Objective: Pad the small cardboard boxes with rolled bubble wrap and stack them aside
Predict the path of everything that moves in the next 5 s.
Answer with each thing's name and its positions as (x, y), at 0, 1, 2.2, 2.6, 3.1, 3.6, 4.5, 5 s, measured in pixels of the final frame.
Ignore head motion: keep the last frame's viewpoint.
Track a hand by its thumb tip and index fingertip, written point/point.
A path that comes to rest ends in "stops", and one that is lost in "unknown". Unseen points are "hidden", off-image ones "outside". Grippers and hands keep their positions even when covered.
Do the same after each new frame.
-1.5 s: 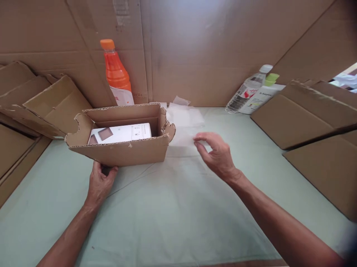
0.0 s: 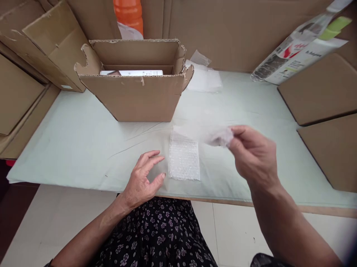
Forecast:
bubble wrap strip: (192, 148) (186, 143) (178, 153) (174, 159) (172, 154) (171, 167) hidden hidden
left hand: (161, 172)/(166, 159) (172, 161)/(179, 158) (167, 170)/(174, 159) (164, 175)/(173, 162) (158, 166)/(148, 145) (163, 172)/(159, 146) (141, 155)/(146, 148) (143, 156)/(149, 150)
right hand: (220, 132)/(214, 133) (214, 174)/(210, 166) (189, 177)/(184, 169) (186, 173)/(180, 167) (183, 166)/(179, 158) (183, 173)/(180, 161) unknown

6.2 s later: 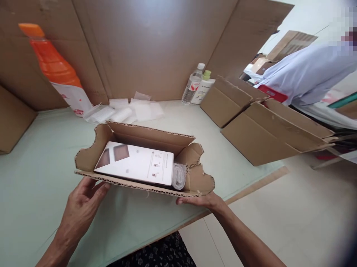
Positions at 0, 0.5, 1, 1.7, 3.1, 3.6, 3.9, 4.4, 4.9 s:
cardboard box with white carton: (142, 163) (188, 146) (213, 103) (218, 103) (211, 104) stops
cardboard box with red snack packets: (12, 119) (12, 119) (12, 119) (12, 119) (12, 119) (12, 119) (12, 119) (12, 119) outside
left hand: (109, 178)/(105, 174) (134, 174)/(125, 159) (137, 183)/(138, 177) (138, 181)/(139, 177) (138, 183)/(142, 178) (138, 184)/(142, 179) (132, 181)/(137, 174) (117, 178)/(122, 169) outside

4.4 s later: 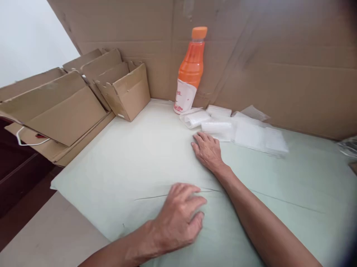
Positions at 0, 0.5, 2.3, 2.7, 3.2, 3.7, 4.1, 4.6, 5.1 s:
cardboard box with red snack packets: (126, 90) (128, 91) (179, 139) (179, 140) (184, 147) stops
bubble wrap strip: hidden hidden hidden (242, 133) (313, 177) (230, 242) (213, 247) outside (233, 244)
left hand: (197, 209)/(206, 203) (124, 89)/(125, 74) (156, 163)/(151, 153) (157, 166)/(149, 154) (151, 173)/(138, 150) (219, 261)/(201, 207) outside/(197, 227) outside outside/(206, 221)

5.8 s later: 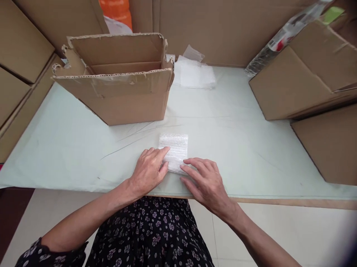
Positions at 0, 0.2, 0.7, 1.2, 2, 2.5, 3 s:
cardboard box with red snack packets: (120, 82) (120, 82) (120, 82) (120, 82) (120, 82) (180, 100) (157, 119)
bubble wrap strip: (173, 152) (170, 154) (169, 167) (182, 36) (121, 72) stops
left hand: (163, 161)/(169, 150) (164, 169)/(170, 157) (159, 162)/(162, 151) (99, 101)/(106, 90) (88, 119)/(63, 94) (134, 122)/(129, 102) unknown
right hand: (185, 171)/(180, 165) (181, 169)/(175, 166) (175, 165)/(176, 162) (192, 32)/(199, 27) (189, 80)/(189, 72) (198, 128)/(204, 131) (187, 163)/(218, 112)

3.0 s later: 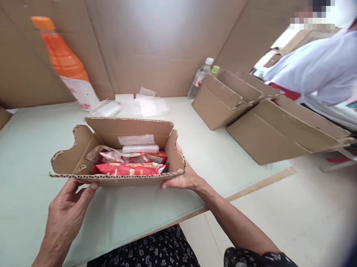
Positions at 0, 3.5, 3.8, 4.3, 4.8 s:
cardboard box with red snack packets: (123, 154) (210, 137) stops
cardboard box with purple-edged tissue packs: hidden outside (71, 162) (85, 149) (100, 125)
right hand: (159, 187)/(171, 137) (175, 156)/(173, 151) (168, 167)/(164, 158) (133, 176)/(132, 152) (162, 118)/(163, 114)

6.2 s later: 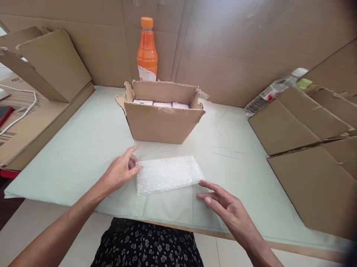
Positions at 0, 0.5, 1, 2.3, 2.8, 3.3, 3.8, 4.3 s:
cardboard box with purple-edged tissue packs: (162, 113) (164, 114) (181, 123) (181, 123) (181, 123) (181, 123) (175, 119) (217, 157)
wide bubble wrap sheet: (168, 175) (168, 175) (170, 171) (188, 100) (180, 111) (184, 111) stops
left hand: (140, 164)/(137, 147) (143, 133)/(140, 125) (153, 176)/(163, 167) (153, 74)/(152, 81) (155, 102)/(154, 102) unknown
right hand: (208, 192)/(202, 179) (183, 139)/(185, 127) (183, 172)/(175, 162) (222, 105)/(216, 107) (205, 99)/(213, 104) unknown

